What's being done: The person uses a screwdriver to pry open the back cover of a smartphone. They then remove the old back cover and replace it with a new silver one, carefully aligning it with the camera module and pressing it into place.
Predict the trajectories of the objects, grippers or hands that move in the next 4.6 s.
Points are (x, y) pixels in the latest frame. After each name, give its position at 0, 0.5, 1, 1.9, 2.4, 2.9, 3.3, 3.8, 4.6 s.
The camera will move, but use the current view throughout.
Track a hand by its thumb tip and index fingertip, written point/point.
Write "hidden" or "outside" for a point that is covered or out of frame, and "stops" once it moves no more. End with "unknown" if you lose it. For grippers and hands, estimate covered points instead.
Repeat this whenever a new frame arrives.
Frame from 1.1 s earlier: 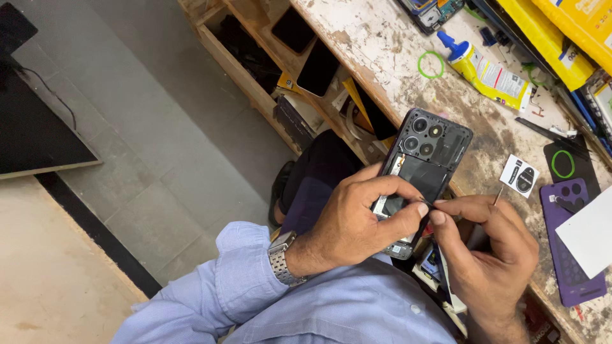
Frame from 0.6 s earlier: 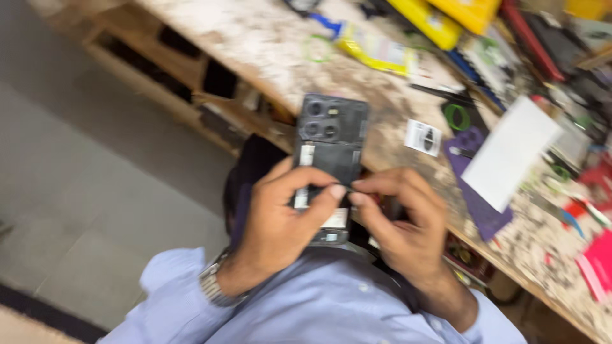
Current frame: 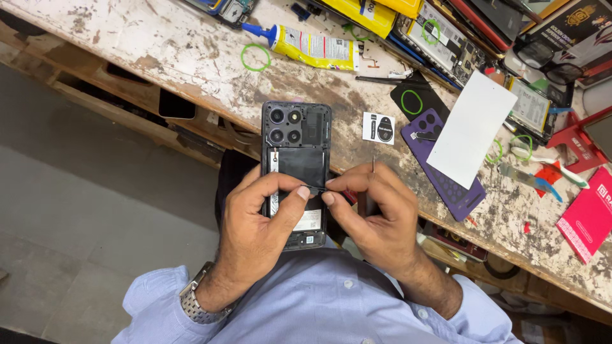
smartphone with back cover removed: (296, 174) (298, 175) (296, 175) (297, 175) (362, 178) (442, 172) (427, 156) (449, 155) (453, 156)
black-handled screwdriver: (369, 196) (369, 197) (366, 199) (476, 181) (533, 172) (527, 208) (532, 207) (477, 216) (455, 218)
left hand: (303, 192)/(304, 191) (301, 192)/(305, 188) (305, 193)/(305, 188) (303, 196)/(306, 177) (356, 193)/(331, 112) (436, 183)/(438, 121) (429, 156)/(430, 118) (462, 153)/(451, 93) (455, 150)/(457, 102)
right hand: (328, 197)/(335, 185) (330, 195)/(335, 186) (329, 192)/(333, 185) (389, 43)/(399, 33) (514, 163)/(523, 138) (518, 191)/(516, 182) (521, 187)/(526, 179) (447, 213)/(464, 174) (427, 223)/(436, 182)

